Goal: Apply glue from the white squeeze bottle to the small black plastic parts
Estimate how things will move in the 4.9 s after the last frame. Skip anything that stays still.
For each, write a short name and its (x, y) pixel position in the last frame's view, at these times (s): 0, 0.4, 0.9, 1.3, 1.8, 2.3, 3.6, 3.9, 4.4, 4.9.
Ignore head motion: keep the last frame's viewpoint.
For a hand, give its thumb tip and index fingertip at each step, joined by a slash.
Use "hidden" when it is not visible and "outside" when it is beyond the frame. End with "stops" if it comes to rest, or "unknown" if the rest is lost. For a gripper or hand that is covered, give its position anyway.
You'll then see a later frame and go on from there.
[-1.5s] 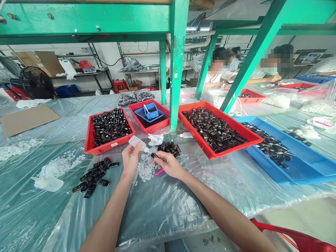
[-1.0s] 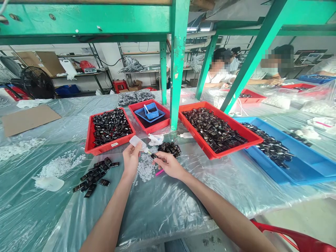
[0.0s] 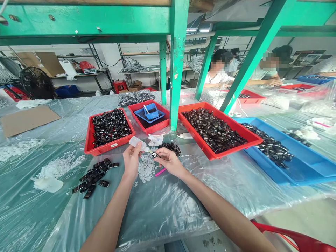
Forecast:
white squeeze glue bottle: (138, 143) (138, 144) (138, 143) (138, 143) (137, 143) (138, 144) (132, 143) (129, 143) (135, 141) (131, 147)
handful of small black plastic parts: (155, 155) (155, 155) (155, 155) (155, 155) (155, 156) (155, 156) (155, 155) (158, 151) (160, 149) (165, 145)
left hand: (141, 142)/(143, 145) (141, 142)/(143, 146) (141, 142)/(143, 146) (141, 142)/(142, 147) (141, 142)/(142, 148) (141, 142)/(143, 146) (132, 139)/(135, 144) (132, 140)/(134, 142) (133, 139)/(137, 141) (137, 147)/(130, 144)
right hand: (153, 159)/(156, 154) (153, 160)/(156, 154) (152, 159)/(156, 155) (152, 160)/(156, 155) (152, 160)/(156, 156) (152, 160)/(156, 156) (153, 159)/(157, 155) (155, 155)/(159, 152) (158, 152)/(161, 150) (163, 147)/(166, 145)

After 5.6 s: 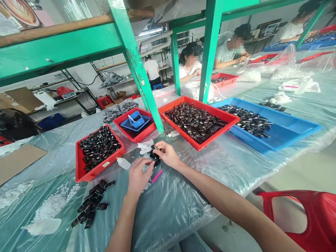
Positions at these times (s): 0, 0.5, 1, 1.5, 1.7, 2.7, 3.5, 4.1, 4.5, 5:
handful of small black plastic parts: (154, 148) (152, 152) (150, 156) (150, 158) (150, 159) (156, 162) (153, 159) (153, 157) (148, 158) (161, 157)
left hand: (151, 163)/(151, 164) (155, 167)/(158, 169) (143, 157)/(144, 159) (145, 158)/(146, 160) (147, 159)/(146, 159) (149, 164)/(153, 164) (146, 158)/(146, 159) (147, 158)/(147, 156) (146, 157)/(145, 155) (144, 158)/(146, 156)
right hand: (152, 151)/(155, 148) (151, 155)/(153, 152) (148, 160)/(150, 157) (147, 161)/(150, 158) (148, 162)/(150, 160) (158, 165)/(155, 162) (151, 160)/(150, 159) (150, 158)/(149, 158) (147, 155)/(152, 162) (155, 149)/(158, 154)

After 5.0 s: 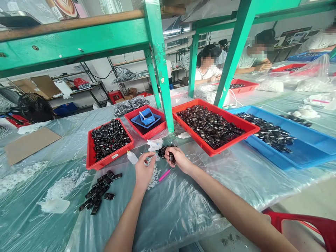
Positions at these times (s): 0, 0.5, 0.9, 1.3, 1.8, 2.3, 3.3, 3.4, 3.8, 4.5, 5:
handful of small black plastic parts: (171, 157) (174, 152) (173, 150) (172, 152) (167, 156) (166, 157) (165, 159) (165, 160) (165, 160) (166, 165) (176, 149)
left hand: (154, 156)/(155, 154) (156, 162)/(158, 160) (157, 163)/(160, 158) (158, 164)/(160, 165) (156, 158)/(158, 159) (156, 157)/(159, 156) (156, 159)/(160, 154) (155, 159)/(159, 154) (157, 159)/(161, 155) (159, 157)/(159, 153) (157, 158)/(158, 156)
right hand: (166, 148)/(169, 153) (173, 150)/(174, 150) (169, 149)/(169, 150) (167, 152)/(167, 152) (163, 156)/(160, 156) (162, 158)/(159, 158) (163, 160)/(160, 159) (162, 160)/(160, 159) (163, 160)/(162, 161) (159, 153)/(160, 162) (171, 148)/(175, 150)

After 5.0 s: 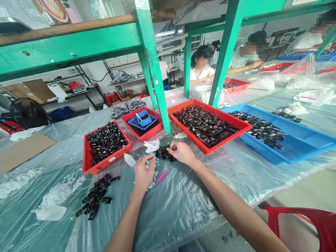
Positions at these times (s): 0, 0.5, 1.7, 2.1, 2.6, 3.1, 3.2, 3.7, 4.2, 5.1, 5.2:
handful of small black plastic parts: (172, 149) (171, 150) (160, 157) (160, 156) (160, 157) (160, 158) (160, 158) (163, 162) (169, 158) (172, 151) (170, 150)
left hand: (153, 159)/(155, 157) (158, 165)/(160, 165) (153, 156)/(151, 154) (153, 155)/(151, 154) (153, 156)/(151, 154) (154, 157)/(153, 156) (154, 157)/(154, 156) (149, 155)/(149, 154) (153, 158)/(155, 157) stops
right hand: (168, 148)/(172, 151) (167, 151)/(168, 150) (156, 159)/(157, 160) (156, 158)/(158, 159) (156, 159)/(157, 160) (157, 160)/(158, 161) (158, 160)/(158, 161) (155, 154)/(160, 161) (161, 147)/(162, 153) (170, 150)/(168, 151) (166, 150)/(164, 153)

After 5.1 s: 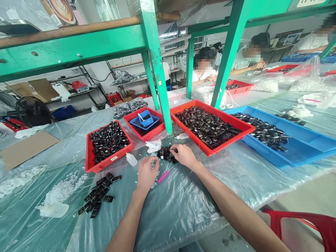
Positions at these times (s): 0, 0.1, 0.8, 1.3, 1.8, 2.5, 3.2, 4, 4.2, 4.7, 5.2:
handful of small black plastic parts: (174, 151) (172, 151) (166, 157) (166, 157) (166, 158) (166, 159) (166, 159) (166, 157) (166, 157) (164, 156) (167, 163)
left hand: (157, 161)/(159, 161) (156, 160)/(158, 159) (156, 158)/(159, 155) (156, 159)/(157, 157) (156, 160)/(158, 158) (156, 160)/(159, 158) (157, 160)/(158, 158) (156, 157)/(156, 155) (156, 156)/(156, 155) (158, 158)/(156, 154) (158, 158)/(159, 155)
right hand: (171, 150)/(169, 152) (168, 151)/(165, 153) (160, 157)/(159, 159) (161, 157)/(158, 159) (162, 158)/(158, 159) (162, 158)/(159, 159) (162, 158)/(158, 159) (160, 156)/(158, 159) (159, 157)/(158, 160) (158, 154)/(160, 157) (160, 150)/(160, 159)

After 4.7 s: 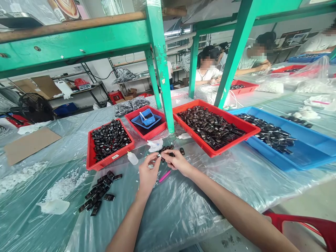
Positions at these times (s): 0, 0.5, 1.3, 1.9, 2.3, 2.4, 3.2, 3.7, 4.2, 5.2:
handful of small black plastic parts: (166, 156) (169, 163) (173, 154) (170, 157) (167, 160) (167, 160) (167, 159) (167, 158) (167, 166) (177, 158)
left hand: (160, 158)/(158, 154) (160, 158)/(160, 154) (162, 165)/(164, 164) (159, 163)/(161, 166) (157, 157)/(159, 158) (157, 156)/(158, 157) (158, 156)/(158, 156) (159, 156)/(158, 156) (158, 156)/(158, 156) (156, 164)/(157, 165)
right hand: (160, 154)/(162, 157) (162, 149)/(161, 158) (169, 157)/(170, 155) (165, 159)/(166, 157) (161, 162)/(162, 162) (160, 162)/(161, 162) (160, 161)/(161, 161) (159, 159)/(161, 161) (159, 152)/(159, 162) (177, 158)/(175, 156)

